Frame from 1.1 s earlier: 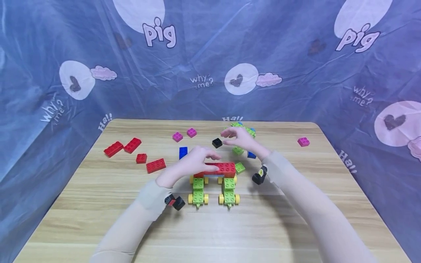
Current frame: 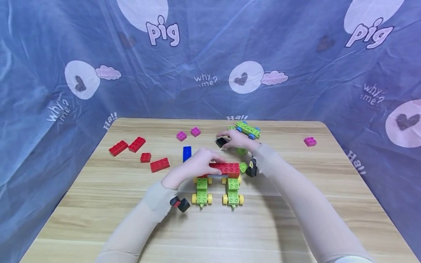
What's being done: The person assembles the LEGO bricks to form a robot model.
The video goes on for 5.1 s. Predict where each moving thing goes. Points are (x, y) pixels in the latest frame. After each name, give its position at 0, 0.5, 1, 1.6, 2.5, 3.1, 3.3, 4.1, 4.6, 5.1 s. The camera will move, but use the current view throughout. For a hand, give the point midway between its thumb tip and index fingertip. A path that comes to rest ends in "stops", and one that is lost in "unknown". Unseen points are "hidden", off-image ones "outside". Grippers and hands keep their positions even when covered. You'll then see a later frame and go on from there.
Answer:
black square brick: (221, 142) (221, 143) (223, 142) (229, 142) (242, 153) (242, 163) stops
right hand: (223, 142) (223, 143) (225, 141) (231, 141) (243, 153) (243, 164) (242, 164) stops

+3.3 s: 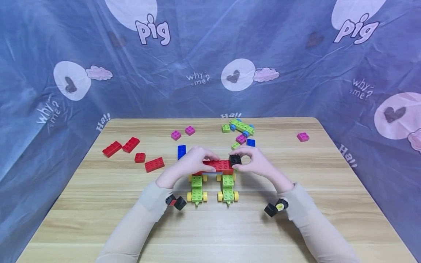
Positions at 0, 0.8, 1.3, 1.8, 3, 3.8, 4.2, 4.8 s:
left hand: (222, 166) (222, 166) (222, 166) (223, 166) (223, 166) (215, 160) (210, 162) (207, 166)
right hand: (236, 161) (235, 163) (234, 163) (234, 164) (234, 164) (245, 162) (245, 163) (244, 165)

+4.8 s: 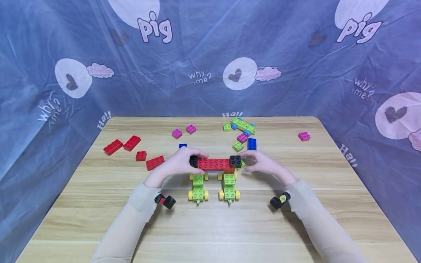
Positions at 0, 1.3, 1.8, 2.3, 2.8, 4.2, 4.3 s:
lime green square brick: (243, 164) (243, 152) (240, 140) (223, 140) (210, 153) (209, 160) (208, 161)
right hand: (245, 164) (247, 153) (243, 139) (226, 141) (211, 154) (210, 162) (210, 163)

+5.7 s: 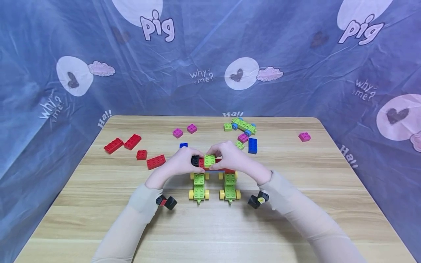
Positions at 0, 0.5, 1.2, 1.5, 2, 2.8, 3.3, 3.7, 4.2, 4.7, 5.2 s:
right hand: (212, 163) (212, 161) (221, 145) (229, 133) (236, 126) (233, 125) (230, 127) (230, 127) stops

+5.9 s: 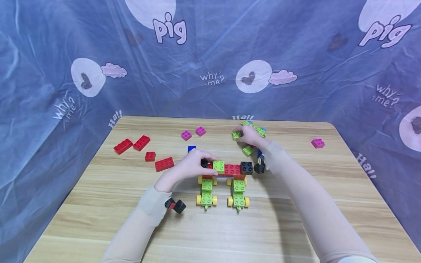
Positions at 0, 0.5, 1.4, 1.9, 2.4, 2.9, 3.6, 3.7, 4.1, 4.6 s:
lime green square brick: (237, 136) (237, 137) (238, 141) (236, 154) (233, 164) (232, 166) stops
right hand: (239, 136) (239, 135) (240, 141) (238, 155) (234, 165) (233, 167) stops

